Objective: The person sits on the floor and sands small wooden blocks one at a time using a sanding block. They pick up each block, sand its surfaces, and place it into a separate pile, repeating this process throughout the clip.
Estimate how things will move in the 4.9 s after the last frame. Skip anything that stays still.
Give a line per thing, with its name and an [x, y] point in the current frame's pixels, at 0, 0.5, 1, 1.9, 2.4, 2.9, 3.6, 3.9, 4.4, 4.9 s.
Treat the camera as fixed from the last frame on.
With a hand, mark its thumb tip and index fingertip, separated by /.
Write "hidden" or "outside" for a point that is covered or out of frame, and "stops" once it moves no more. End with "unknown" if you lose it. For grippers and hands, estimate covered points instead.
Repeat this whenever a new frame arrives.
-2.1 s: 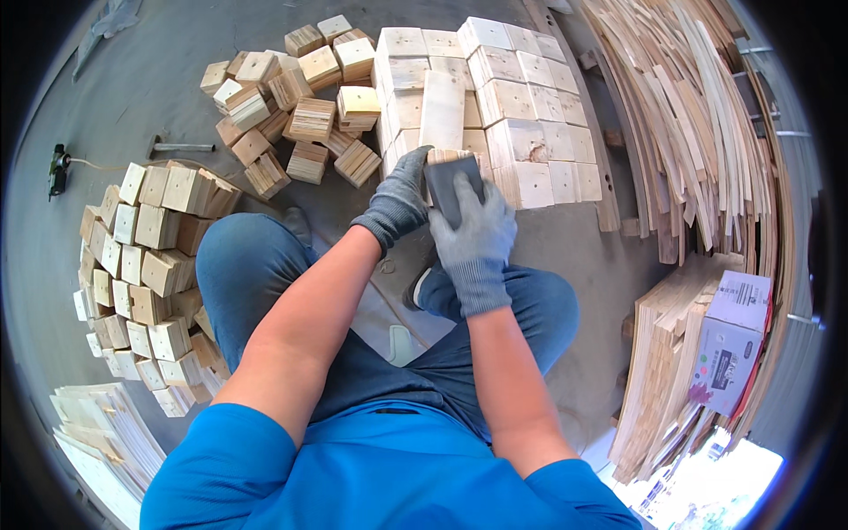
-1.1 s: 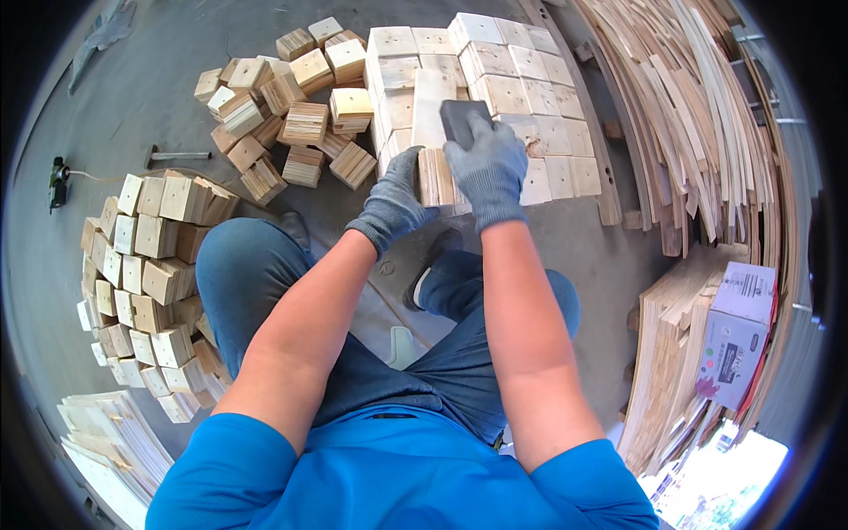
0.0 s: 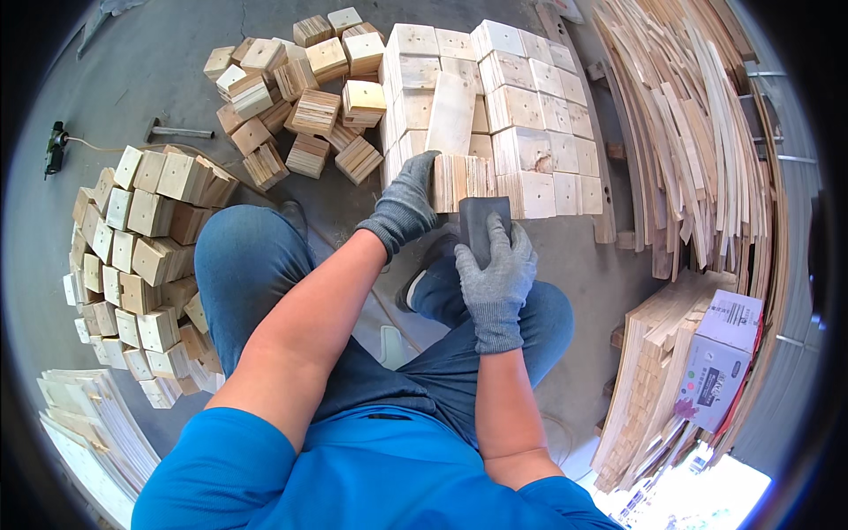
dark gray sanding block: [486, 232] [474, 159] [474, 146] [471, 127] [468, 234] [492, 139] [506, 252] stops
small laminated wooden block: [462, 183] [460, 184] [461, 183] [460, 184] [462, 183] [460, 185] [460, 182] [464, 181] [463, 164] [458, 179]
left hand: [445, 210]/[434, 152] [452, 208]/[437, 153] [456, 210]/[437, 155] [455, 212]/[438, 155] [450, 207]/[436, 153] [450, 209]/[434, 154] [446, 216]/[433, 151] [445, 215]/[436, 145] [437, 194]/[455, 144] [430, 232]/[452, 182]
right hand: [463, 252]/[495, 217] [456, 180]/[482, 146] [460, 164]/[484, 133] [458, 141]/[481, 113] [446, 256]/[478, 218] [474, 155]/[503, 128] [482, 266]/[521, 237] stops

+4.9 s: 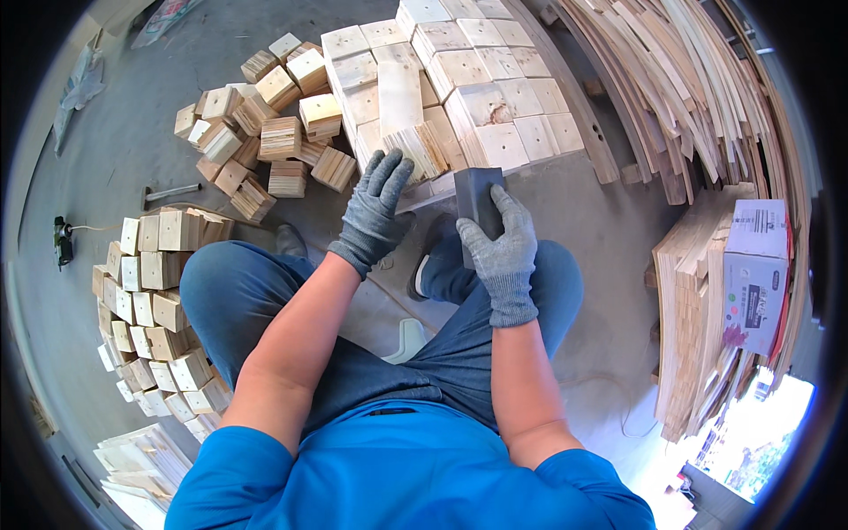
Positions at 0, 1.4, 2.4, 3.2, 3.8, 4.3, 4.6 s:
dark gray sanding block: [480, 208] [471, 183] [451, 178] [431, 200] [432, 184] [434, 99] [447, 131]
left hand: [407, 216]/[406, 161] [421, 190]/[389, 139] [420, 187]/[390, 140] [412, 180]/[389, 137] [421, 181]/[390, 139] stops
right hand: [462, 227]/[496, 191] [451, 202]/[478, 165] [433, 202]/[455, 163] [419, 228]/[435, 181] [418, 209]/[435, 162] [422, 124]/[441, 89] [433, 155]/[455, 119]

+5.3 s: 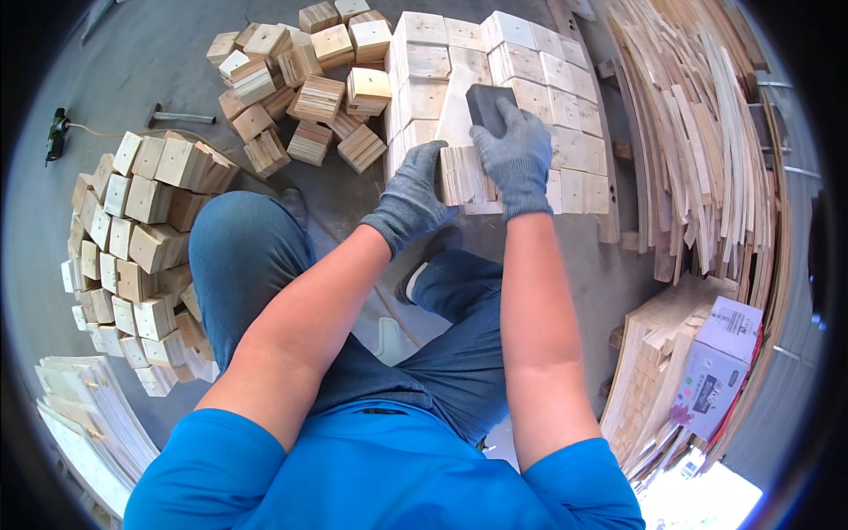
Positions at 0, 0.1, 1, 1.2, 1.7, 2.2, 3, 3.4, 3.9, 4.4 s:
dark gray sanding block: [494, 115] [497, 138] [525, 127] [553, 173] [561, 186] [560, 184] [539, 193] [479, 197] [493, 149] [491, 165]
small laminated wooden block: [466, 175] [466, 174] [467, 176] [464, 174] [470, 170] [470, 159] [452, 163] [457, 167] stops
left hand: [457, 202]/[443, 144] [456, 202]/[443, 143] [456, 200]/[441, 144] [453, 207]/[438, 141] [449, 202]/[449, 134] [438, 203]/[464, 160] [441, 200]/[419, 124] [446, 194]/[432, 132] [452, 200]/[437, 134] [451, 200]/[436, 133]
right hand: [477, 137]/[503, 106] [478, 159]/[508, 128] [506, 136]/[538, 112] [539, 174]/[568, 157] [546, 193]/[575, 177] [546, 191]/[575, 175] [520, 210]/[554, 186] [458, 222]/[489, 183] [473, 168]/[506, 139] [473, 182]/[506, 152]

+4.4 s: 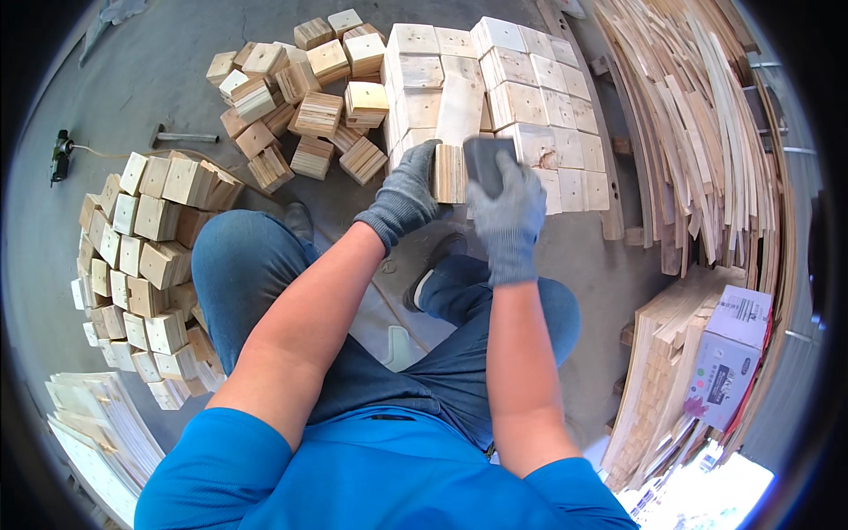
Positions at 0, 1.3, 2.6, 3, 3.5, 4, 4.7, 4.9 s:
dark gray sanding block: [492, 170] [498, 160] [472, 208] [470, 123] [483, 216] [505, 137] [513, 235] [515, 233]
right hand: [474, 187]/[505, 156] [478, 179]/[510, 149] [454, 230]/[480, 190] [454, 148]/[482, 114] [465, 236]/[494, 199] [486, 156]/[516, 129] [494, 248]/[531, 221] [492, 247]/[530, 220]

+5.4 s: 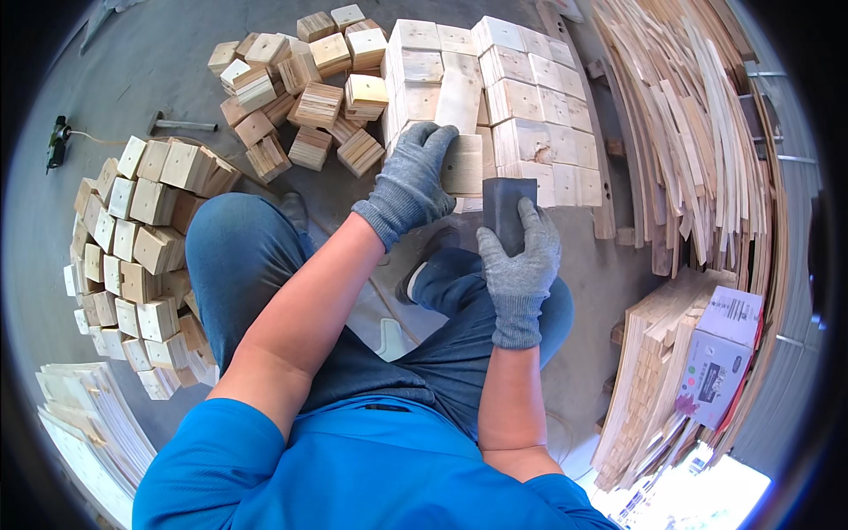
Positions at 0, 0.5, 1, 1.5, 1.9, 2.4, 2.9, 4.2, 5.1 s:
dark gray sanding block: [510, 216] [484, 165] [484, 147] [489, 224] [502, 187] [496, 168] [493, 149] [536, 209] [544, 208]
left hand: [449, 197]/[449, 130] [443, 188]/[432, 127] [450, 187]/[443, 130] [443, 191]/[440, 129] [443, 191]/[439, 130] [449, 187]/[448, 132] [446, 184]/[442, 128] [426, 196]/[431, 128] [414, 210]/[444, 171]
right hand: [483, 236]/[523, 203] [468, 189]/[497, 151] [469, 171]/[496, 135] [472, 249]/[500, 212] [487, 209]/[516, 173] [481, 189]/[508, 155] [480, 172]/[508, 140] [518, 222]/[550, 201] [523, 221]/[558, 201]

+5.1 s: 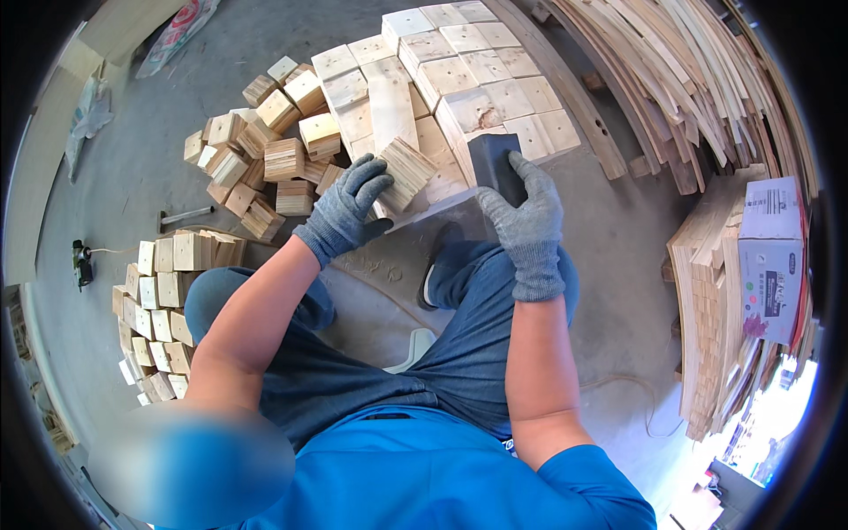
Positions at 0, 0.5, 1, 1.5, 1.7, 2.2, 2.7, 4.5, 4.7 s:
dark gray sanding block: [500, 172] [497, 174] [485, 178] [427, 189] [410, 156] [423, 183] [416, 125] [434, 115] [433, 113]
small laminated wooden block: [401, 175] [398, 174] [408, 169] [412, 171] [413, 175] [418, 168] stops
left hand: [385, 222]/[391, 177] [408, 220]/[351, 164] [412, 206]/[374, 148] [419, 202]/[383, 153] [416, 200]/[386, 156] stops
right hand: [482, 194]/[513, 159] [480, 194]/[511, 160] [470, 202]/[498, 164] [423, 218]/[436, 171] [406, 183]/[416, 140] [412, 208]/[426, 162] [405, 149]/[423, 113] [425, 135]/[443, 101] [421, 128]/[445, 100]

